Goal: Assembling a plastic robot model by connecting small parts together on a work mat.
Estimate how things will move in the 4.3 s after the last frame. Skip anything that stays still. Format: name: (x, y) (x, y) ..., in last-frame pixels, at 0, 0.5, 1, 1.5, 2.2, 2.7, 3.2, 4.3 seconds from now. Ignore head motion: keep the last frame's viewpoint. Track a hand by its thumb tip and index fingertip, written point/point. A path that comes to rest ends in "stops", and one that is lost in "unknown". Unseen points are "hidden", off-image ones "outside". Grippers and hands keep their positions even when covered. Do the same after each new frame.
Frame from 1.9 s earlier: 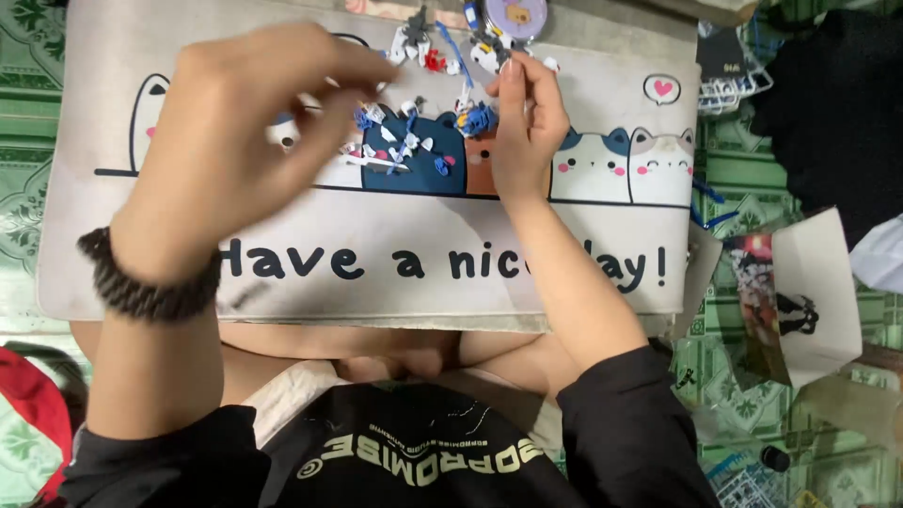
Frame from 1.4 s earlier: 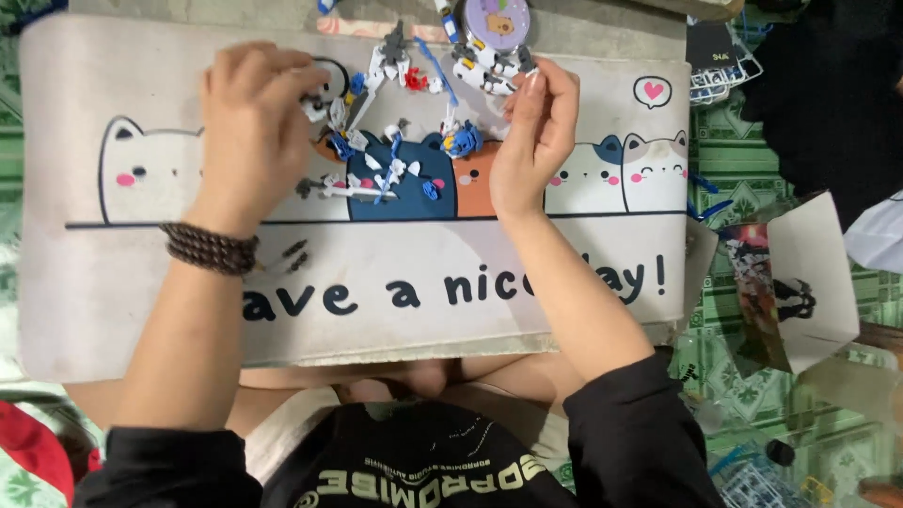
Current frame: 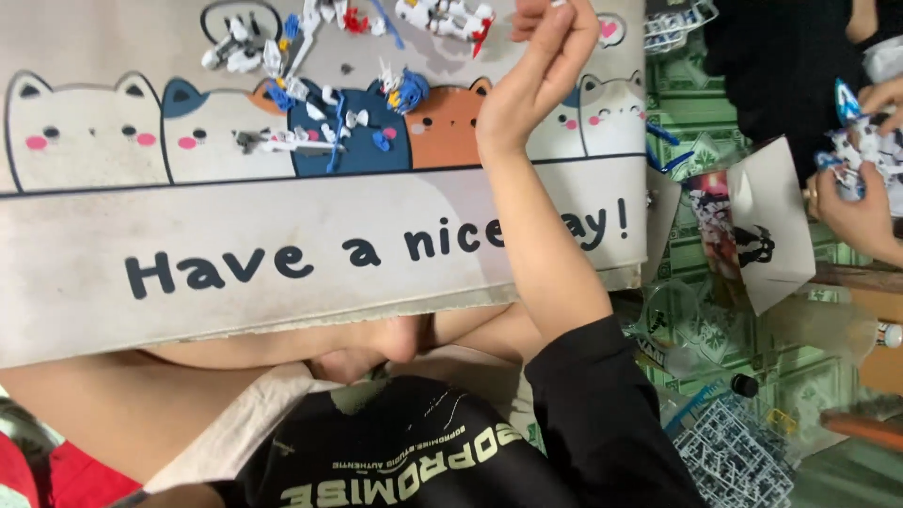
small white and gray joint part: (559, 4) (481, 43) (404, 81) (389, 87) (394, 91) (385, 100) (367, 98) (366, 117)
left hand: (327, 227)/(334, 240) (319, 143)/(329, 135) (320, 131)/(330, 120) (331, 135)/(337, 132) (307, 75)/(321, 60) (338, 99)/(335, 44) (332, 96)/outside (342, 102)/(350, 107)
right hand: (563, 23)/outside (465, 56)/(462, 36) (417, 84)/(397, 83) (398, 91)/(379, 88) (391, 96)/(380, 89) (381, 105)/(377, 85) (378, 108)/(370, 92) (373, 115)/(369, 99)

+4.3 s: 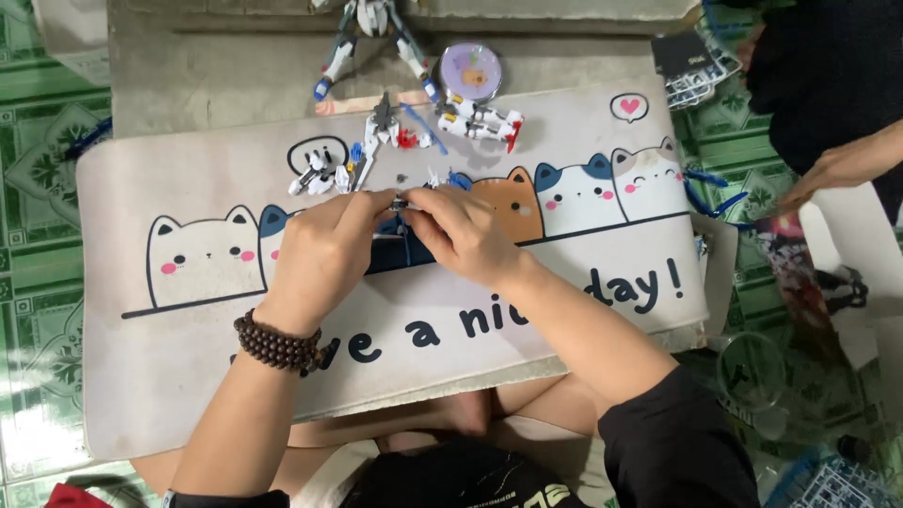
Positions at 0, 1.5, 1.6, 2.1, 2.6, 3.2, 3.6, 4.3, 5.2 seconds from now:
left hand: (381, 197)/(388, 199) (396, 197)/(390, 199) (397, 196)/(390, 199) (392, 191)/(389, 196) (404, 210)/(390, 202) (398, 203)/(389, 199) (398, 205)/(389, 214) (382, 202)/(406, 218) (389, 205)/(392, 224)
right hand: (406, 203)/(401, 191) (410, 209)/(400, 196) (410, 208)/(400, 195) (410, 202)/(398, 191) (414, 198)/(391, 193) (421, 199)/(402, 188) (411, 206)/(391, 188) (398, 209)/(388, 186) (386, 214)/(382, 194)

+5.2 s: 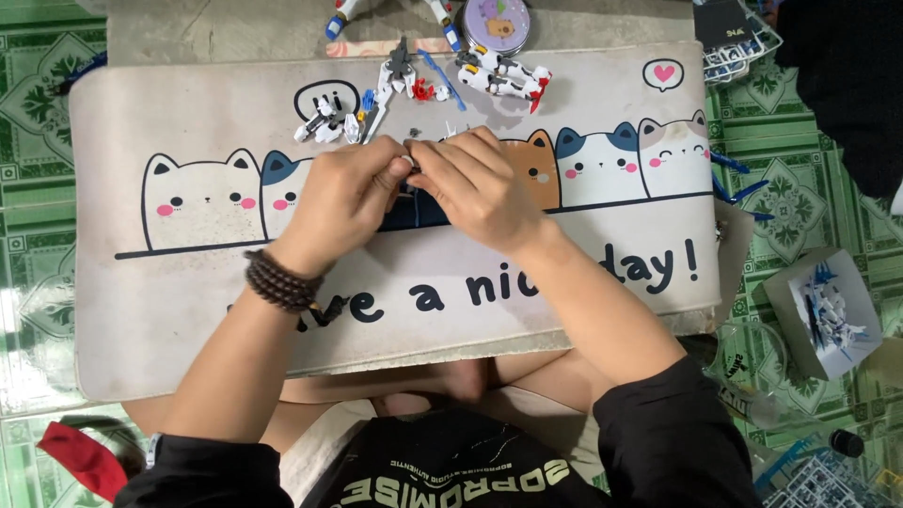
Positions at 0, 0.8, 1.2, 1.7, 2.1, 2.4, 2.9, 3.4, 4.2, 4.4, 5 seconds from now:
small white and gray joint part: (409, 161) (452, 115) (431, 165) (393, 204) (391, 203) (389, 202) (386, 201) (362, 260) (381, 239) (399, 192) (419, 139)
left hand: (407, 156)/(407, 179) (376, 150)/(370, 89) (398, 163)/(385, 113) (384, 149)/(363, 106) (368, 149)/(351, 108) (361, 158)/(352, 112) (374, 141)/(361, 111) (323, 121)/(338, 98) (356, 129)/(350, 114) (364, 123)/(363, 115) (309, 126)/(337, 113)
right hand: (403, 167)/(401, 144) (451, 128)/(449, 110) (428, 170)/(429, 151) (399, 193)/(404, 193) (392, 193)/(394, 192) (390, 193)/(393, 198) (393, 197)/(391, 187) (375, 258)/(367, 247) (386, 238)/(389, 231) (396, 202)/(396, 189) (424, 157)/(415, 127)

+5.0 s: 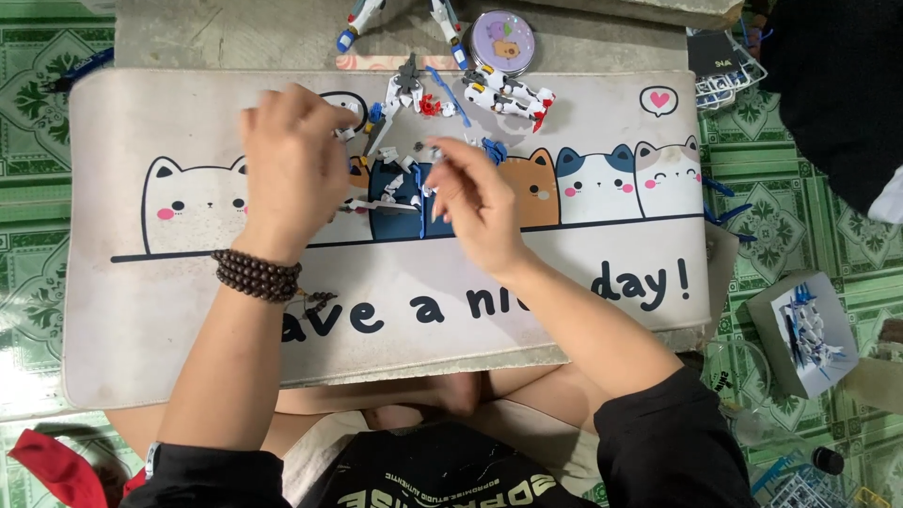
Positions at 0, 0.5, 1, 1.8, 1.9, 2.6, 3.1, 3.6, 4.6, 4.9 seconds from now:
small white and gray joint part: (436, 154) (473, 138) (449, 153) (440, 168) (478, 273) hidden hidden (403, 149) (409, 152) (416, 158)
white and gray robot arm: hidden (336, 120) (342, 114) (355, 102) (348, 91) (345, 103) (302, 101) (323, 129) stops
left hand: (326, 137)/(355, 125) (305, 123)/(323, 111) (342, 128)/(339, 122) (352, 108)/(343, 98) (342, 103)/(332, 92) (337, 116)/(333, 104) (297, 114)/(295, 87) (334, 208)/(322, 198) (388, 156)/(400, 152) (401, 159)/(407, 156)
right hand: (439, 172)/(432, 142) (475, 151)/(471, 127) (448, 164)/(448, 139) (435, 184)/(434, 157) (436, 277)/(420, 235) outside (518, 314)/(527, 282) (404, 162)/(401, 141) (416, 164)/(409, 152) (422, 164)/(414, 155)

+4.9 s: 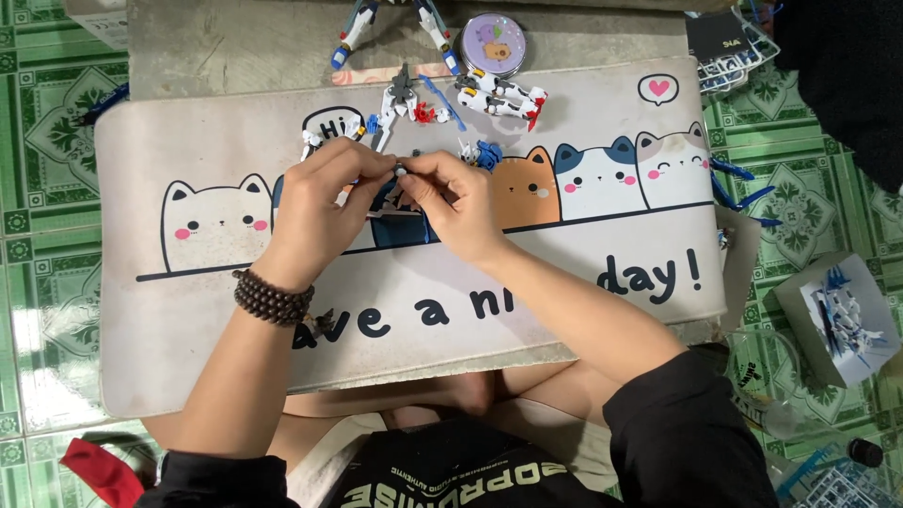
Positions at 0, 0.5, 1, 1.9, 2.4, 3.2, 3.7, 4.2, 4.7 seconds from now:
small white and gray joint part: (399, 169) (401, 155) (395, 163) (396, 169) (371, 154) hidden hidden hidden hidden
left hand: (383, 171)/(388, 168) (355, 158)/(375, 128) (388, 168)/(391, 149) (395, 180)/(384, 174) (360, 154)/(348, 141) (319, 147)/(327, 129) (340, 150)/(349, 115) (363, 171)/(378, 125) (369, 162)/(365, 122)
right hand: (407, 174)/(399, 166) (407, 166)/(400, 143) (406, 173)/(398, 157) (406, 182)/(402, 164) (406, 184)/(398, 160) (467, 137)/(449, 124) (512, 110)/(498, 89) (443, 150)/(431, 130) (444, 155)/(441, 133)

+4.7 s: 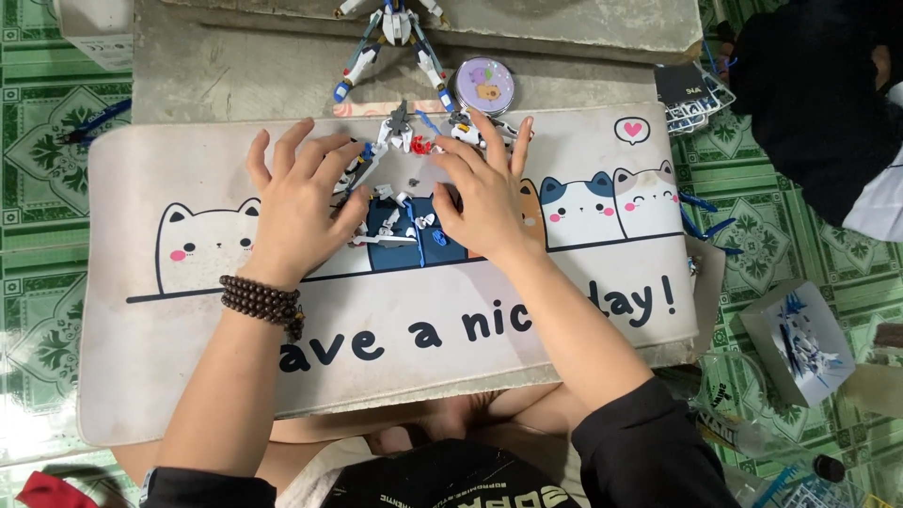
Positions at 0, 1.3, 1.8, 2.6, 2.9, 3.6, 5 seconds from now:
small white armor piece: hidden (427, 173) (436, 162) (434, 170) (441, 162) stops
left hand: (364, 187)/(361, 148) (376, 187)/(383, 178) (379, 192)/(387, 179) (379, 199)/(382, 181) (403, 219)/(407, 201) (427, 219)/(423, 216) (348, 184)/(369, 176)

